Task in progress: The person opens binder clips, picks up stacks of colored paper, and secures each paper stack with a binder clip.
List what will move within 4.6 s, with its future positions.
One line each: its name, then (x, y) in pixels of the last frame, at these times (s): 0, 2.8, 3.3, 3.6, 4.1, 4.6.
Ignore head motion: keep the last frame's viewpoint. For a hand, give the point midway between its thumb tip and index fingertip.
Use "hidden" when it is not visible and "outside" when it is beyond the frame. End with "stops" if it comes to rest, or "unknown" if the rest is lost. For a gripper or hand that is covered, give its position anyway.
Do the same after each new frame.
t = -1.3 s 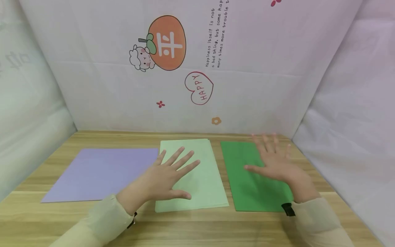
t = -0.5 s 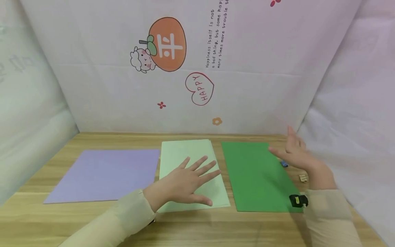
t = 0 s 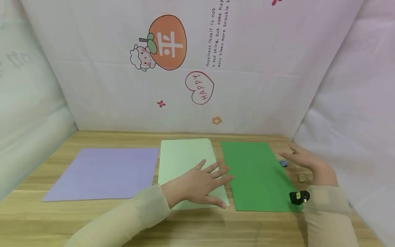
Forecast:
blue binder clip: (283, 163) hidden hidden hidden (278, 162) (281, 155)
left hand: (234, 191) (258, 200) unknown

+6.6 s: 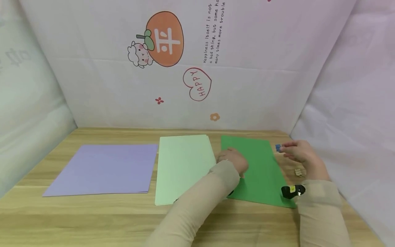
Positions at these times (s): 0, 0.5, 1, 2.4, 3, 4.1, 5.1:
dark green paper stack: (253, 170) (253, 170) (254, 172) (244, 165) (237, 151) (208, 122) (203, 119)
blue binder clip: (278, 148) (279, 148) (281, 147) (276, 142) (276, 130) (256, 116) (244, 122)
left hand: (239, 161) (240, 161) (234, 167) (222, 160) (213, 151) (179, 130) (174, 128)
right hand: (285, 147) (286, 147) (287, 146) (282, 141) (284, 129) (264, 116) (252, 121)

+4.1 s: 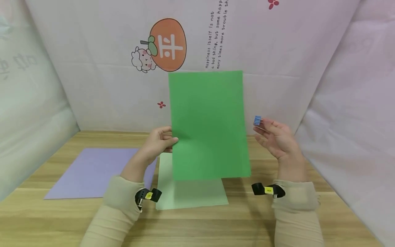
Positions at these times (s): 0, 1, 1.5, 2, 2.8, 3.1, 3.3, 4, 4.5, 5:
dark green paper stack: (209, 126) (204, 123) (205, 124) (205, 125) (207, 127) (207, 127) (208, 126) (216, 123) (225, 125) (236, 126)
blue binder clip: (257, 121) (246, 126) (243, 128) (243, 129) (241, 129) (242, 129) (243, 127) (252, 125) (262, 125) (271, 128)
left hand: (180, 134) (175, 131) (176, 132) (175, 132) (178, 134) (178, 134) (179, 133) (185, 140) (193, 140) (210, 136)
right hand: (265, 121) (253, 126) (251, 127) (250, 128) (248, 127) (249, 127) (251, 126) (259, 123) (269, 123) (279, 126)

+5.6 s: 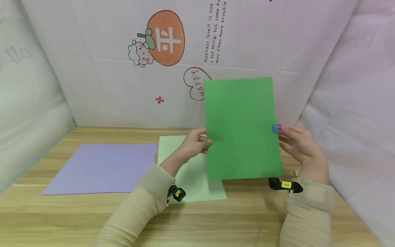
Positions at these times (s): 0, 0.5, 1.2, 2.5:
dark green paper stack: (242, 129) (246, 135) (249, 145) (251, 165)
blue binder clip: (276, 129) (279, 134) (277, 144) (277, 157)
left hand: (217, 139) (224, 139) (225, 146) (233, 168)
right hand: (284, 128) (286, 133) (282, 142) (280, 156)

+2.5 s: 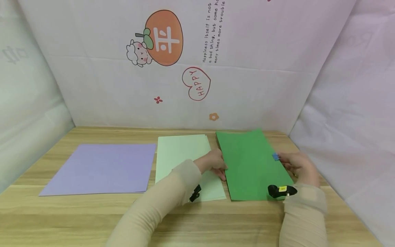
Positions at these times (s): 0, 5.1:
left hand: (231, 168) (188, 188)
right hand: (279, 156) (310, 174)

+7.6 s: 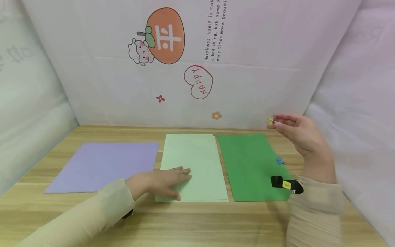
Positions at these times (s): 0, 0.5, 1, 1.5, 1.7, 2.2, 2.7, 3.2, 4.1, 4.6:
pale green paper stack: (191, 167) (191, 167) (191, 167) (191, 167) (191, 167) (191, 167) (193, 167) (192, 167) (191, 160) (196, 147)
yellow binder clip: (270, 121) (263, 119) (257, 119) (252, 120) (253, 121) (252, 123) (252, 123) (252, 123) (257, 119) (258, 118)
left hand: (190, 188) (190, 188) (187, 169) (185, 159) (187, 161) (186, 157) (180, 154) (171, 159) (171, 149) (174, 141)
right hand: (277, 121) (270, 119) (264, 120) (259, 122) (260, 122) (259, 123) (259, 123) (260, 123) (264, 118) (266, 117)

